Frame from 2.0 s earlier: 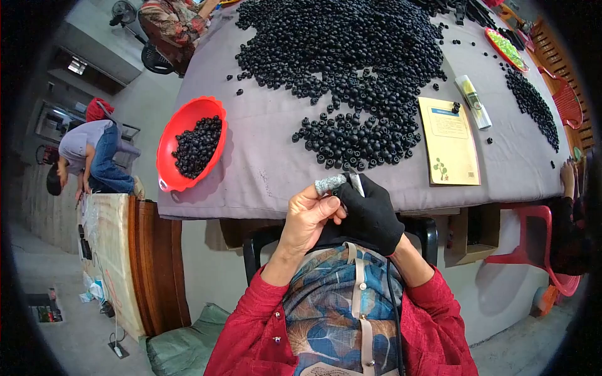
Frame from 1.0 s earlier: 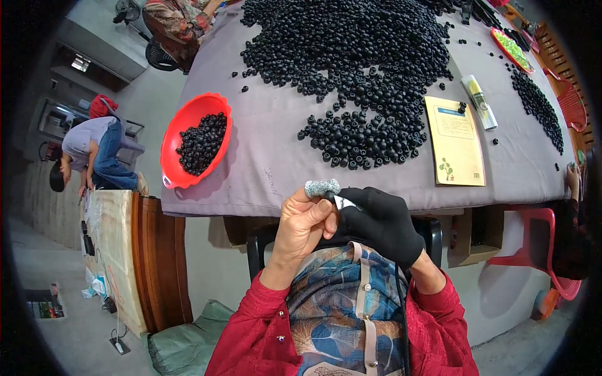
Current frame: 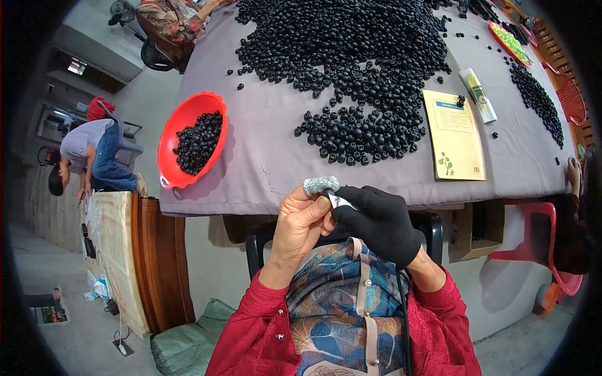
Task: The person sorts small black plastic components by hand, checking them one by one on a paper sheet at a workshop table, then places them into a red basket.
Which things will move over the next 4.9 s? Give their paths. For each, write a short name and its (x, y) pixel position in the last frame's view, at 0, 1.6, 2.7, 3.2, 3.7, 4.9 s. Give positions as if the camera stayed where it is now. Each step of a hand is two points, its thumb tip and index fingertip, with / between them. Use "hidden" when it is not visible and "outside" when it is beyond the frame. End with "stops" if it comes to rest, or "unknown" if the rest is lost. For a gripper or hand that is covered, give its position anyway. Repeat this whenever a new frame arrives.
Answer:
small metal trimming blade: (340, 202) (338, 203) (336, 202) (337, 201) (337, 195) (359, 184)
small black plastic bead: (327, 193) (329, 195) (327, 193) (326, 193) (325, 192) (307, 172)
left hand: (324, 196)/(332, 183) (329, 198)/(336, 185) (324, 197)/(331, 183) (325, 198)/(331, 183) (322, 195)/(329, 184) (300, 177)/(304, 173)
right hand: (342, 217)/(338, 193) (340, 214)/(336, 207) (340, 215)/(336, 197) (340, 214)/(335, 194) (341, 207)/(336, 196) (346, 200)/(341, 189)

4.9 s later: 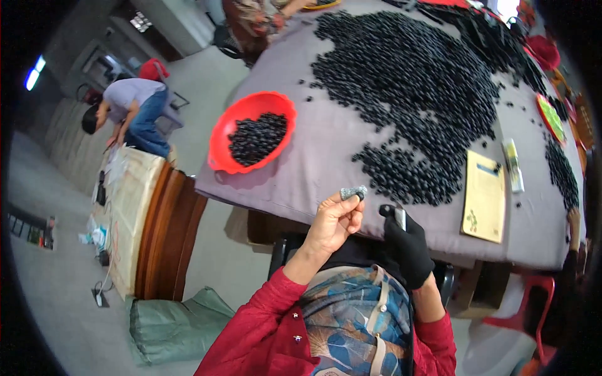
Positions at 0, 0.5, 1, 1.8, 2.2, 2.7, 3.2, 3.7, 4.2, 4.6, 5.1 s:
small metal trimming blade: (400, 218) (397, 215) (397, 217) (402, 217) (409, 210) (383, 230) stops
left hand: (353, 198)/(358, 195) (297, 155)/(300, 153) (357, 158)/(354, 150) (383, 225)/(392, 222) (376, 223)/(382, 215) (374, 221)/(382, 210) unknown
right hand: (386, 228)/(383, 218) (386, 217)/(378, 213) (387, 221)/(380, 215) (388, 228)/(396, 202) (395, 236)/(400, 213) (381, 243)/(385, 222) (380, 240)/(385, 220) (380, 243)/(383, 223) stops

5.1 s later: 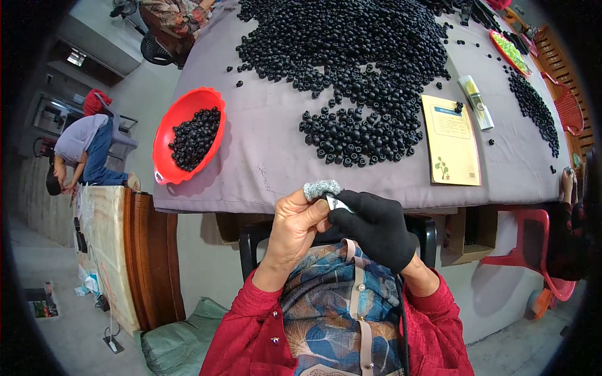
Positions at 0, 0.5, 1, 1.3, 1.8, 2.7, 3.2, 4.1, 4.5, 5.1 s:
small metal trimming blade: (336, 203) (336, 201) (335, 204) (335, 204) (337, 197) (339, 190) (365, 168) (351, 173) (348, 178) (354, 189)
small black plastic bead: hidden hidden hidden hidden hidden hidden hidden (330, 176) (338, 194) (334, 195)
left hand: (326, 199)/(333, 188) (328, 199)/(335, 187) (318, 196)/(326, 184) (320, 196)/(328, 184) (324, 198)/(331, 183) (201, 123)/(196, 117) (324, 160)/(319, 155) (325, 174)/(334, 169) (329, 188)/(338, 186) (330, 200)/(336, 193)
right hand: (337, 218)/(333, 200) (334, 217)/(333, 197) (336, 220)/(334, 195) (336, 220)/(336, 195) (336, 212)/(335, 193) (340, 201)/(337, 188) (367, 191)/(365, 172) (352, 200)/(346, 179) (342, 220)/(338, 183) (336, 203)/(341, 180)

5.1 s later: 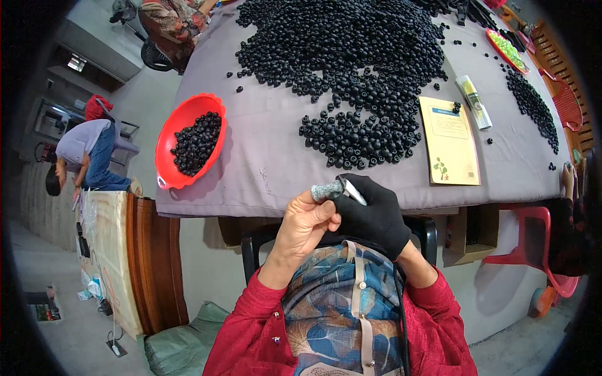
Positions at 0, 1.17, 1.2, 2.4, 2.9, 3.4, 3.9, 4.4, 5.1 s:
small metal trimming blade: (353, 191) (335, 206) stops
left hand: (330, 202)/(335, 196) (322, 198)/(328, 189) (322, 198)/(328, 190) (322, 198)/(331, 191) (326, 200)/(333, 190) (326, 196)/(333, 186) (318, 197)/(327, 185) (322, 198)/(330, 187) (325, 198)/(331, 187)
right hand: (335, 205)/(340, 183) (337, 225)/(336, 195) (337, 225)/(336, 196) (338, 220)/(335, 197) (337, 218)/(334, 198) (338, 210)/(337, 195) (341, 214)/(339, 194) stops

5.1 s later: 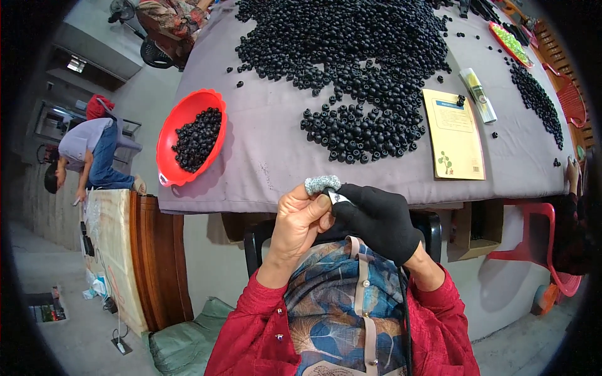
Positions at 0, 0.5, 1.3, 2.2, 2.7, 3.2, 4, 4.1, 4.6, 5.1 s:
small metal trimming blade: (338, 197) (338, 199) (341, 185) (359, 184) (357, 184) (355, 181) (332, 197) (331, 198) (331, 195) (337, 189)
left hand: (326, 193)/(333, 182) (325, 195)/(333, 185) (322, 192)/(330, 186) (327, 196)/(335, 200) (331, 200)/(340, 191) (327, 196)/(336, 192) (315, 191)/(323, 177) (317, 191)/(324, 178) (316, 190)/(324, 180) (308, 180)/(314, 173)
right hand: (340, 214)/(337, 191) (342, 213)/(337, 191) (344, 211)/(340, 191) (342, 194)/(332, 184) (348, 188)/(335, 183) (343, 190)/(329, 188) (334, 212)/(335, 186) (335, 213)/(335, 186) (334, 211)/(334, 188) (340, 205)/(336, 185)

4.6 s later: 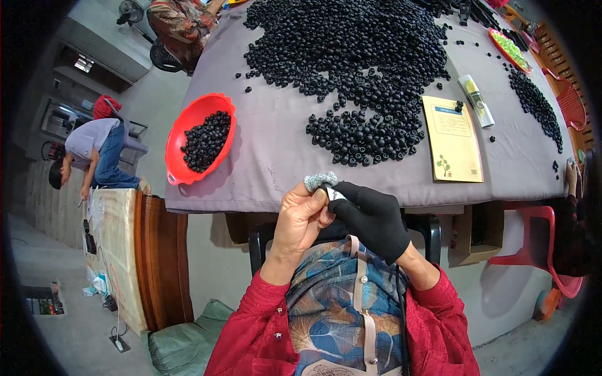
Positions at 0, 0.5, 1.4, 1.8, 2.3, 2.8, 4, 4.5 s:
small metal trimming blade: (335, 195) (341, 189) (363, 166) (359, 167) (363, 177) (357, 185) (342, 202) (342, 200)
left hand: (321, 189)/(329, 180) (313, 180)/(320, 174) (330, 168)/(328, 162) (340, 160)/(334, 152) (342, 184)/(350, 185) (340, 200)/(348, 191) (328, 195)/(332, 182) (327, 194)/(335, 182)
right hand: (337, 209)/(338, 187) (343, 204)/(340, 186) (368, 175)/(364, 166) (365, 181)/(361, 171) (351, 185)/(355, 168) (343, 198)/(338, 184) (342, 219)/(341, 193) (342, 215)/(341, 192)

